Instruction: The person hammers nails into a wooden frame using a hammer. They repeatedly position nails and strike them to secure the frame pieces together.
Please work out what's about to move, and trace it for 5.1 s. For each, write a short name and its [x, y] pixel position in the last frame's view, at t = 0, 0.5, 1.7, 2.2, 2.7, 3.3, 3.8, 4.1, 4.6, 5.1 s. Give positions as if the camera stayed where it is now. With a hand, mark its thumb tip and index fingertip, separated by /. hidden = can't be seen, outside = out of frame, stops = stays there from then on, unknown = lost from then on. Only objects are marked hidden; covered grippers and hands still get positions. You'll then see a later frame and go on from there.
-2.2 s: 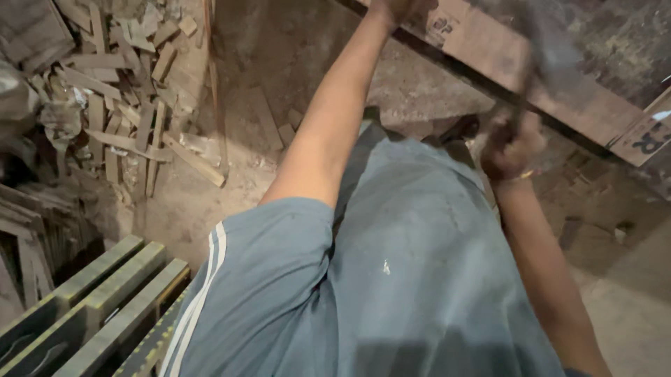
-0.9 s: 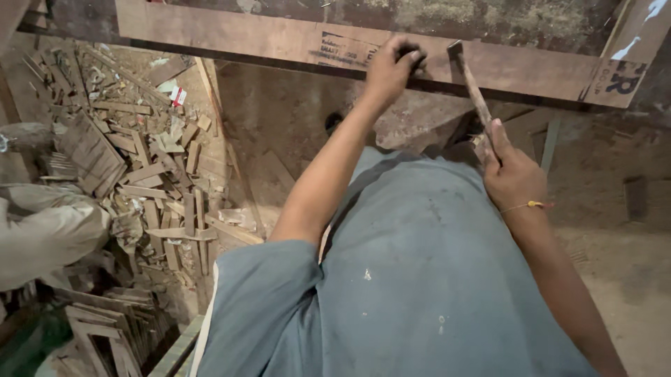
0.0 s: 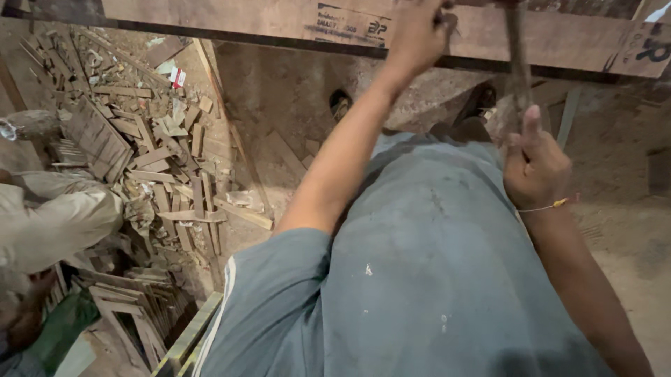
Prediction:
hammer with wooden handle: [518, 63] [488, 66] [556, 101] [550, 108] [654, 83] outside outside stops
left hand: [447, 21]/[446, 9] outside [442, 5]/[442, 2] [537, 33]/[540, 19] outside outside outside outside outside outside
right hand: [506, 135]/[524, 103] [506, 126]/[515, 93] [545, 160]/[572, 141] [558, 160]/[583, 140] [640, 134]/[635, 132] outside outside outside outside outside

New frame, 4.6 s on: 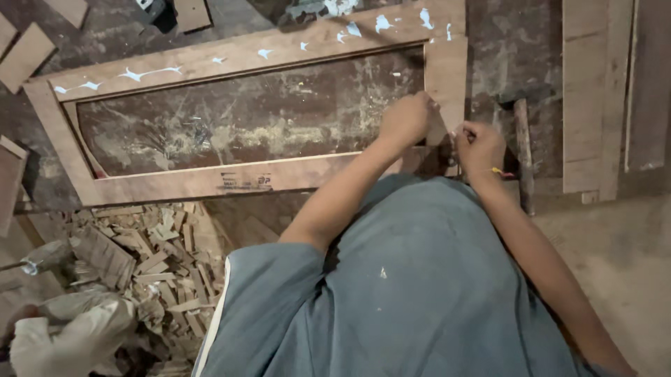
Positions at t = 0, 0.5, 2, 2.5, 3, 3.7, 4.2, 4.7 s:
hammer with wooden handle: [523, 147] [523, 147] [498, 180] [478, 175] [490, 183] [473, 174] [495, 198] [474, 170]
left hand: [436, 107]/[424, 107] [430, 113]/[422, 112] [462, 141]/[467, 130] [457, 136]/[462, 131] [457, 127]/[473, 119] [446, 130]/[457, 122] [434, 134]/[456, 122] [443, 126]/[459, 119]
right hand: [458, 134]/[463, 129] [454, 138]/[460, 132] [498, 205]/[506, 218] [485, 202]/[495, 212] [488, 208]/[495, 217] [479, 202]/[491, 213] [486, 206]/[495, 205] [481, 199]/[491, 209]

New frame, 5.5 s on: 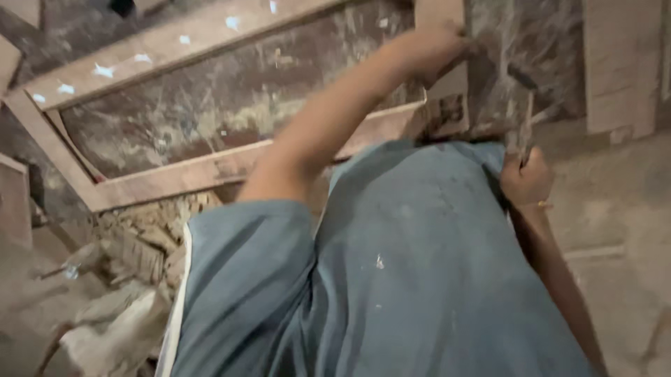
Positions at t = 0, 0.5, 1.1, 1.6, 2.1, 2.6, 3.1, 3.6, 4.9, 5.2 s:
hammer with wooden handle: [523, 117] [520, 105] [536, 92] [545, 65] outside outside [551, 1] [532, 8] outside outside
short rectangular plywood piece: [441, 44] [441, 44] [441, 44] [441, 44] [441, 44] [441, 44] [448, 31] [445, 32] stops
left hand: [436, 70]/[466, 49] [392, 48]/[406, 42] [417, 49]/[422, 39] [436, 31]/[438, 26] outside outside [482, 3]/[470, 0] outside [456, 4]/[418, 0] [457, 6]/outside
right hand: [509, 150]/[519, 163] [508, 141]/[516, 156] [536, 124]/[547, 133] [559, 96]/[567, 106] [580, 47]/outside [567, 32]/outside [556, 41]/outside [541, 46]/outside [550, 36]/outside [552, 32]/outside

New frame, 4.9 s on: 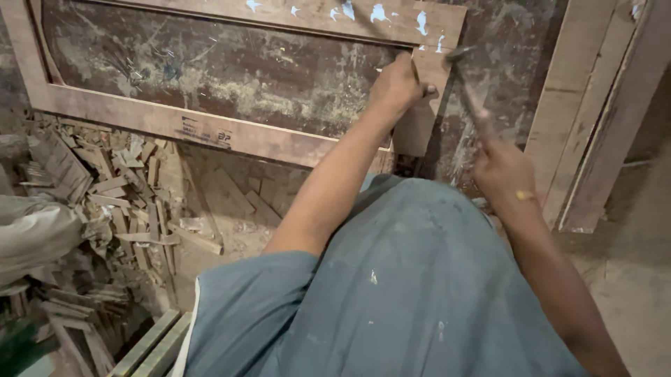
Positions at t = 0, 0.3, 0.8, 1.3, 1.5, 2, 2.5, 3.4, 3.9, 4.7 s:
hammer with wooden handle: [474, 105] [481, 95] [477, 89] [534, 120] [483, 105] [499, 136] [500, 137] [498, 131] [510, 127] [462, 95]
left hand: [434, 86]/[409, 68] [434, 88]/[411, 66] [436, 87]/[411, 66] [433, 89]/[409, 65] [435, 90]/[408, 65] [371, 101]/[378, 74] [364, 103]/[382, 80] [362, 89]/[372, 90] [399, 77]/[398, 66] [418, 64]/[409, 49]
right hand: [486, 146]/[488, 105] [489, 144]/[491, 109] [489, 143]/[495, 112] [485, 151]/[487, 134] [483, 149]/[494, 115] [484, 173]/[509, 139] [482, 173]/[505, 141] [480, 180]/[491, 154] [493, 181]/[497, 181] [475, 149]/[492, 150]

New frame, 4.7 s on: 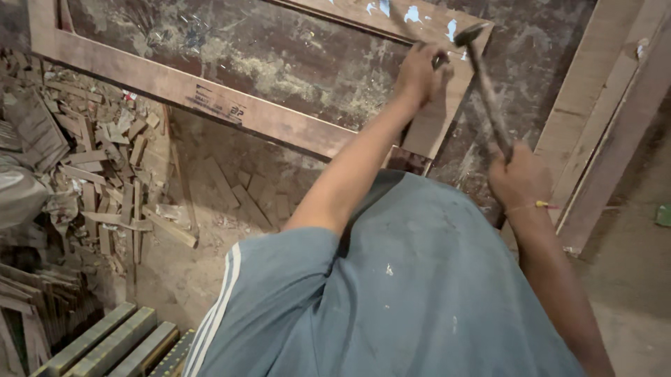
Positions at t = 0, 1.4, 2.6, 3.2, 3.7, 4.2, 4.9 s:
hammer with wooden handle: [489, 99] [483, 110] [526, 164] [488, 152] [478, 146] [476, 142] [473, 140]
left hand: [448, 67]/[441, 52] [443, 93]/[420, 73] [421, 100]/[428, 97] [448, 110]/[450, 102] [448, 112]/[449, 103] [428, 103]/[435, 86] [389, 100]/[391, 92]
right hand: [495, 152]/[508, 155] [483, 159]/[495, 169] [506, 200]/[510, 203] [491, 186]/[500, 189] [487, 181]/[501, 187] [489, 179]/[499, 184] [488, 184]/[494, 181]

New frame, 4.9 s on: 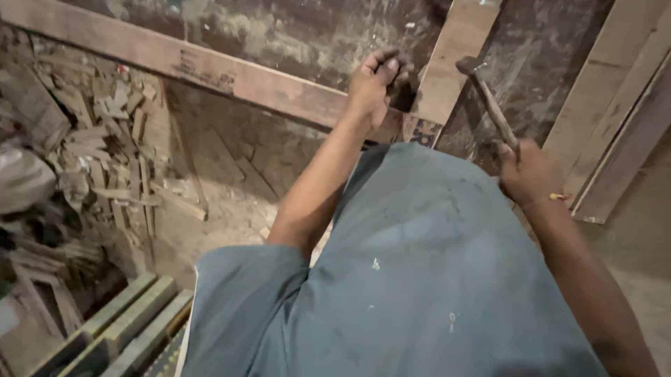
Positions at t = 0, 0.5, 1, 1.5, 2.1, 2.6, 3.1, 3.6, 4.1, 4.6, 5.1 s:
hammer with wooden handle: [491, 105] [545, 159] [511, 117] [480, 99] [485, 99] [490, 99] [465, 91] [456, 105] [453, 99] [449, 100] [447, 101]
left hand: [394, 60]/[397, 51] [396, 55]/[402, 56] [426, 65]/[426, 49] [438, 70]/[437, 45] [406, 65]/[405, 47] [376, 74]/[378, 61] [424, 69]/[423, 46] [437, 97]/[426, 55] [437, 98]/[427, 52] [439, 97]/[424, 51] [437, 94]/[421, 48]
right hand: [506, 156]/[513, 151] [500, 157]/[511, 158] [504, 159]/[514, 168] [492, 143]/[509, 149] [491, 144]/[506, 147] [495, 145]/[503, 149] [473, 132]/[485, 133] [455, 147]/[470, 150] [451, 147]/[467, 152] [447, 141]/[461, 144] [443, 142]/[459, 151]

